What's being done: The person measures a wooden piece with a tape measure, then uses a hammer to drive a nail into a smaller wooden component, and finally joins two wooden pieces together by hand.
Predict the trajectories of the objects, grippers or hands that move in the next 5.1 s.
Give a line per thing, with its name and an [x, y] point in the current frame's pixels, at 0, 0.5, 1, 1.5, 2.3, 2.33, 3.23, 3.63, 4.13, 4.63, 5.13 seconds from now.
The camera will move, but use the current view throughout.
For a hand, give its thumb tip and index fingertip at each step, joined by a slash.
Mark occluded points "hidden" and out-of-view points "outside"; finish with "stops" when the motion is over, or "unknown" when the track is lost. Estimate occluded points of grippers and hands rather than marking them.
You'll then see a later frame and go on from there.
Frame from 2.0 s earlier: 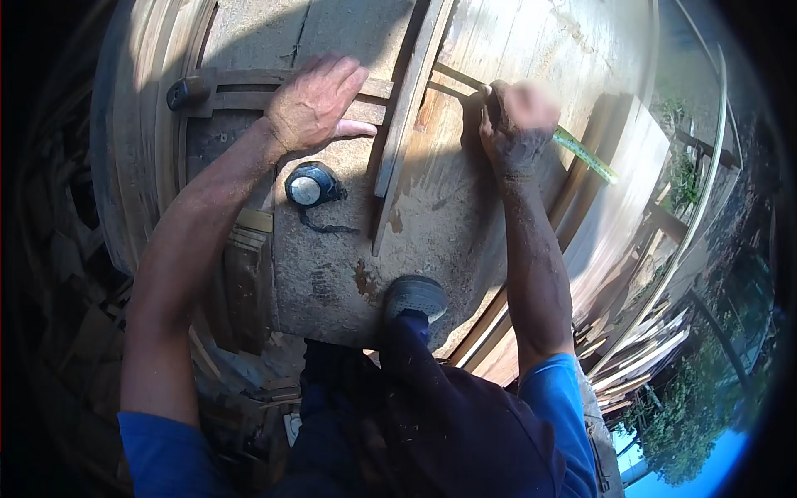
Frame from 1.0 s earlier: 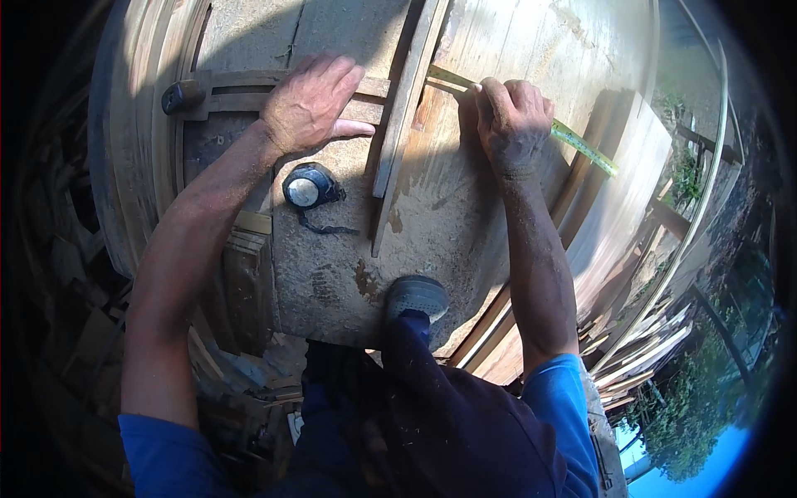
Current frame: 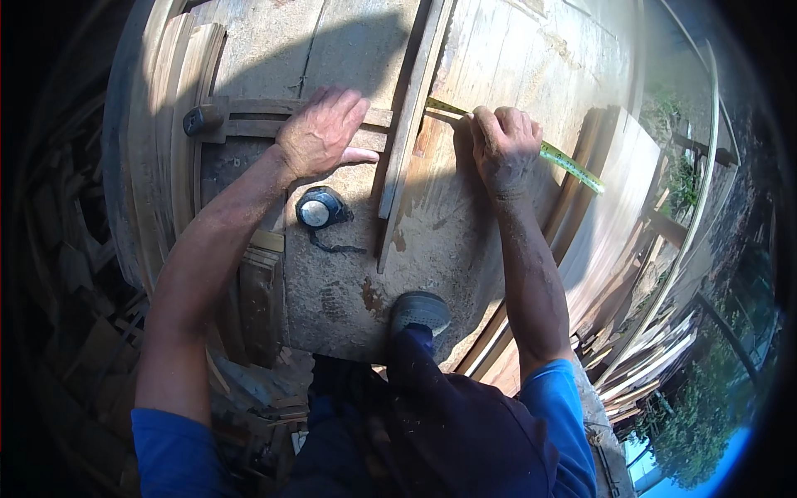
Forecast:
yellow measuring tape strip: [521, 138] [534, 104] [545, 73] [537, 66] [543, 62] [544, 63] [542, 61] [543, 61] [539, 59] [538, 58] [555, 77]
left hand: [369, 158]/[363, 99] [371, 159]/[361, 100] [365, 165]/[359, 106] [368, 166]/[357, 107] [365, 174]/[360, 114] stops

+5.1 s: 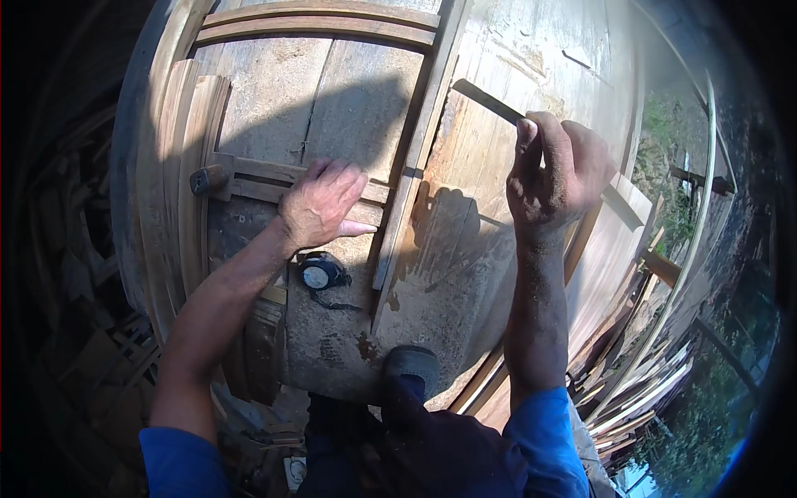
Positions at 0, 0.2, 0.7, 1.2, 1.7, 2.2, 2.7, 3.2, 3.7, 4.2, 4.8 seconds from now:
yellow measuring tape strip: [554, 144] [518, 219] [519, 201] [516, 199] [515, 198] [403, 196] [282, 168] stops
left hand: [361, 233]/[360, 175] [365, 231]/[367, 171] [366, 231]/[364, 171] [365, 230]/[364, 170] [370, 230]/[366, 170] [224, 146]/[195, 163] [225, 183]/[216, 156] [236, 142]/[216, 148] [256, 160]/[241, 147] [379, 207]/[383, 180] [378, 203]/[379, 175]
right hand: [512, 119]/[528, 118] [482, 196]/[493, 193] [475, 180]/[484, 178] [472, 179]/[482, 177] [474, 179]/[484, 178] [342, 279]/[336, 264] [285, 255]/[271, 236] [362, 296]/[402, 259] [372, 311]/[402, 276] [371, 303]/[399, 268] [368, 304]/[398, 270]

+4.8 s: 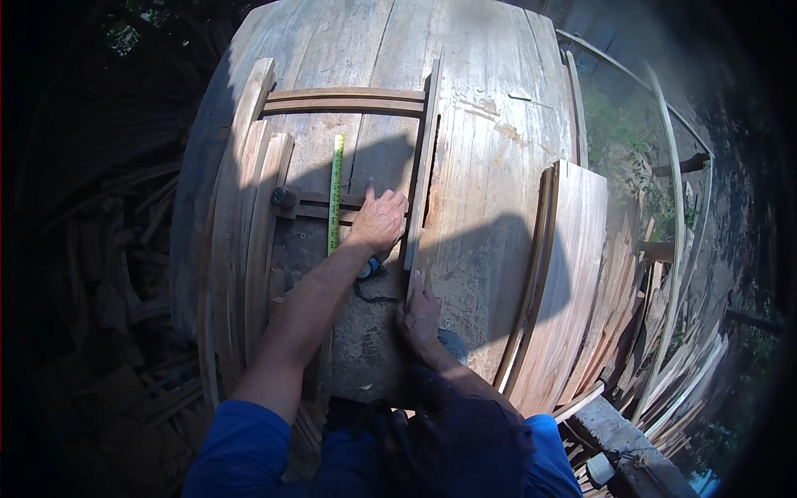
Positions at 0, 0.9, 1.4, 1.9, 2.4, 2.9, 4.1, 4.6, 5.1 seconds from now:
left hand: [402, 224]/[401, 205] [315, 350]/[274, 315] [326, 339]/[295, 309] [323, 333]/[292, 306] [326, 336]/[297, 308] [311, 336]/[296, 306] [327, 328]/[308, 302] [325, 325]/[309, 297] unknown
right hand: [401, 308]/[421, 272] [481, 367]/[497, 352] [451, 449]/[458, 442] [448, 454]/[456, 446] [517, 476]/[542, 479] [583, 473]/[610, 479] [595, 465]/[613, 474] [592, 467]/[614, 470] [587, 475]/[608, 478]

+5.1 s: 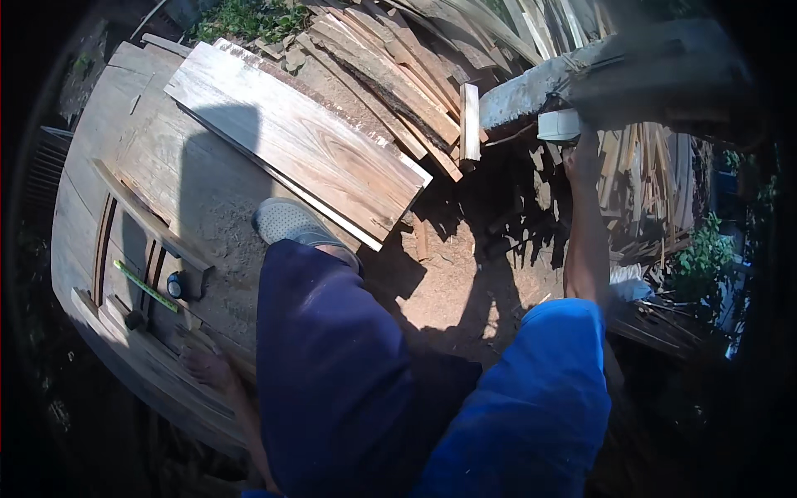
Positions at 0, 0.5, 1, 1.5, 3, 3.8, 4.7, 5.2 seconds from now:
narrow pale wooden strip: hidden hidden [548, 328] [548, 328] [548, 328] [533, 335] [531, 345] [531, 345]
right hand: [568, 144]/[588, 120] [535, 204]/[557, 188] [496, 340]/[501, 326] [491, 371]/[492, 357] [540, 342]/[538, 342] [519, 331]/[519, 330] [537, 338]/[541, 334] [541, 322]/[544, 323]

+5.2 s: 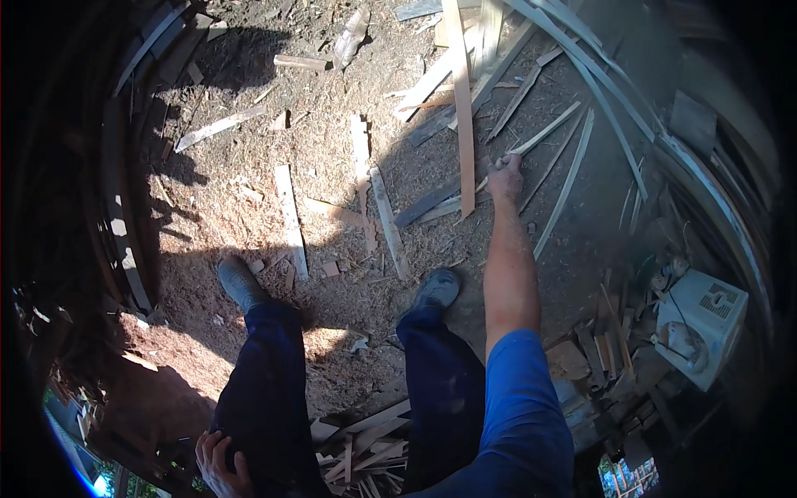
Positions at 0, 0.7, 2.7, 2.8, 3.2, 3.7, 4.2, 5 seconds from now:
flat weathered wooden slat: [494, 168] [685, 237] hidden hidden hidden hidden hidden outside
left hand: [241, 457]/[229, 444] [268, 450]/[257, 439] [260, 475]/[256, 449] [241, 480]/[245, 452] unknown
right hand: [493, 165]/[506, 158] [551, 273]/[552, 253] outside outside outside/[194, 496] unknown

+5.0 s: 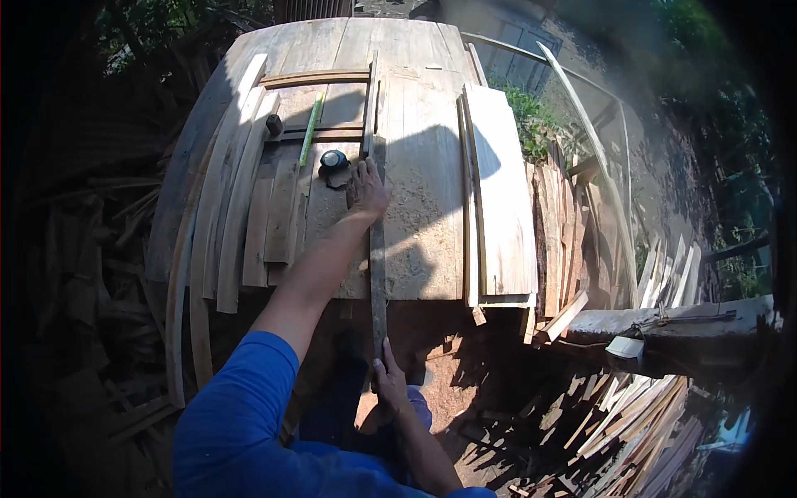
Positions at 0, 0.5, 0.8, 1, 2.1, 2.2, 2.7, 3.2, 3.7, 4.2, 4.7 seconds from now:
yellow measuring tape strip: [310, 128] [310, 128] [310, 128] [310, 128] [310, 128] [310, 128] [310, 128] [348, 97] [205, 212] [232, 324] [290, 400]
flat weathered wooden slat: [377, 261] [380, 243] [381, 240] [381, 234] [393, 259] [378, 239] [140, 234] [177, 320] [227, 367] [284, 430] [328, 461]
left hand: [391, 187]/[367, 158] [374, 155]/[364, 143] [386, 166]/[364, 144] [386, 161]/[364, 143] [406, 195]/[392, 154] [395, 176]/[362, 141] [128, 189]/[158, 184] [171, 300]/[188, 290] [218, 347]/[244, 324] [290, 376]/[306, 335] [315, 390]/[352, 379]
right hand: [377, 362]/[390, 339] [376, 350]/[390, 329] [377, 343]/[390, 323] [377, 339]/[390, 319] [386, 390]/[408, 370] [387, 401]/[409, 380] [334, 140]/[336, 130] [353, 119]/[360, 114] [270, 253]/[267, 231] [354, 342]/[337, 321] [396, 410]/[380, 380]

